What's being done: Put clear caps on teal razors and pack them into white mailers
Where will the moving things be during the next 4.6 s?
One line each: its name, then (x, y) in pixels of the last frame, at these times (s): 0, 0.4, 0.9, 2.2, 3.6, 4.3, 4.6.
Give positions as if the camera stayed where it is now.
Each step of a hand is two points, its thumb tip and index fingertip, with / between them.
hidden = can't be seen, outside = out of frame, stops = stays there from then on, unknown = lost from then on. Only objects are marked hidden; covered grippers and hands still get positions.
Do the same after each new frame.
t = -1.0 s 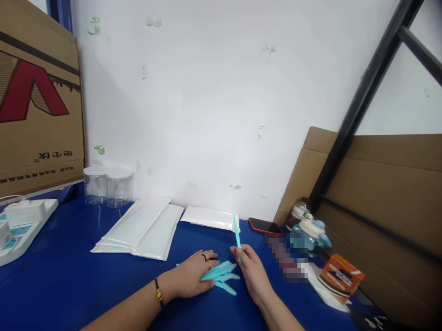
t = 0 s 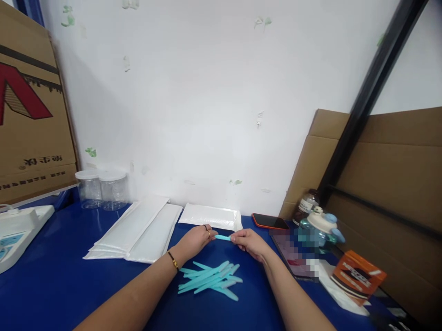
teal razor: (211, 272) (211, 272) (210, 273) (217, 248) stops
teal razor: hidden hidden hidden (216, 264) (219, 252) hidden hidden
teal razor: hidden hidden hidden hidden (215, 271) (215, 253) (212, 253)
left hand: (216, 237)/(218, 239) (209, 238)/(208, 240) (215, 253)/(211, 250) (210, 265)/(210, 256) (208, 272)/(208, 269) (201, 253)/(201, 254) (199, 253)/(198, 252)
right hand: (230, 239)/(229, 241) (237, 241)/(239, 241) (225, 271)/(224, 262) (230, 273)/(228, 264) (229, 267)/(230, 268) (234, 254)/(238, 263) (241, 252)/(250, 256)

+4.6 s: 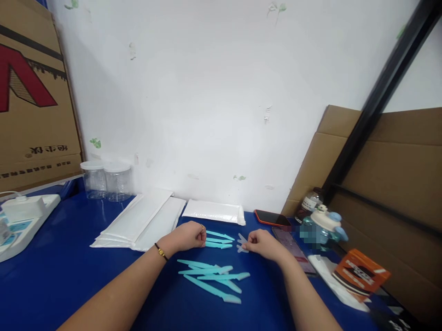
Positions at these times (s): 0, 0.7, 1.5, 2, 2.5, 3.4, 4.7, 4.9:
teal razor: (205, 271) (220, 255) hidden hidden hidden hidden hidden hidden
teal razor: (198, 264) (198, 264) (205, 263) (218, 246) (214, 247) hidden hidden hidden
teal razor: (224, 277) (224, 277) (224, 277) (224, 277) (224, 277) (215, 244) hidden hidden
teal razor: (215, 278) (215, 278) (215, 278) (215, 278) (215, 278) (215, 278) (215, 243) (217, 243)
clear razor cap: (227, 268) (231, 254) (236, 257) (239, 258) stops
clear razor cap: hidden (222, 263) (223, 263) (234, 249) (243, 245) hidden hidden hidden
clear razor cap: (244, 275) (244, 275) (244, 275) (244, 275) (244, 275) (245, 243) hidden hidden
clear razor cap: (236, 289) (236, 289) (236, 289) (236, 289) (236, 289) (236, 289) (243, 245) (243, 244)
left hand: (203, 246)/(202, 245) (217, 256)/(215, 257) (210, 268)/(207, 257) (209, 245)/(207, 247) (214, 246)/(213, 238) (209, 244)/(207, 244) (208, 246)/(206, 245) (209, 246)/(209, 241)
right hand: (244, 246)/(253, 250) (229, 255)/(232, 255) (224, 266)/(226, 260) (235, 248)/(236, 253) (244, 252)/(244, 249) (247, 247)/(248, 248) (244, 249)/(248, 251) (242, 247)/(245, 249)

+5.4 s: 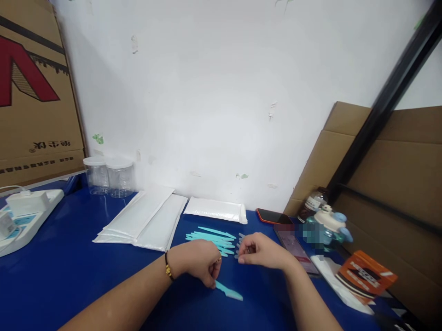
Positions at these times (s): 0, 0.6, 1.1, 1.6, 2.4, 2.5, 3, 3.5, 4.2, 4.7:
teal razor: (220, 287) (217, 244) hidden hidden hidden hidden hidden hidden hidden hidden
clear razor cap: (236, 296) (245, 244) (242, 241) hidden hidden hidden hidden hidden hidden hidden
left hand: (211, 289)/(213, 283) (209, 248)/(208, 246) (221, 251)/(225, 229) (224, 245)/(225, 230) stops
right hand: (240, 263)/(241, 261) (244, 245)/(249, 251) (243, 241)/(243, 241) (274, 219)/(272, 219) unknown

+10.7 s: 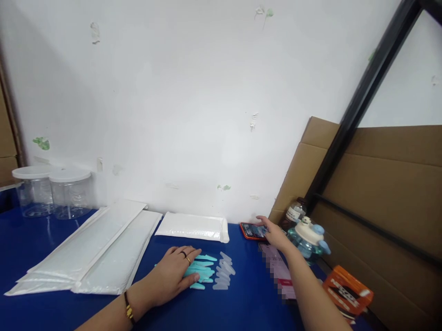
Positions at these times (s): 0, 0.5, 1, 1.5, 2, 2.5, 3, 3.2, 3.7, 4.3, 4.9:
right hand: (270, 238)/(255, 222) (272, 235)/(258, 219) (279, 233)/(265, 219) (270, 232)/(253, 222) (279, 235)/(266, 217) (259, 238)/(244, 220) (273, 232)/(261, 213) (277, 232)/(266, 214) (278, 235)/(267, 218) (275, 237)/(264, 220) (274, 237)/(261, 219)

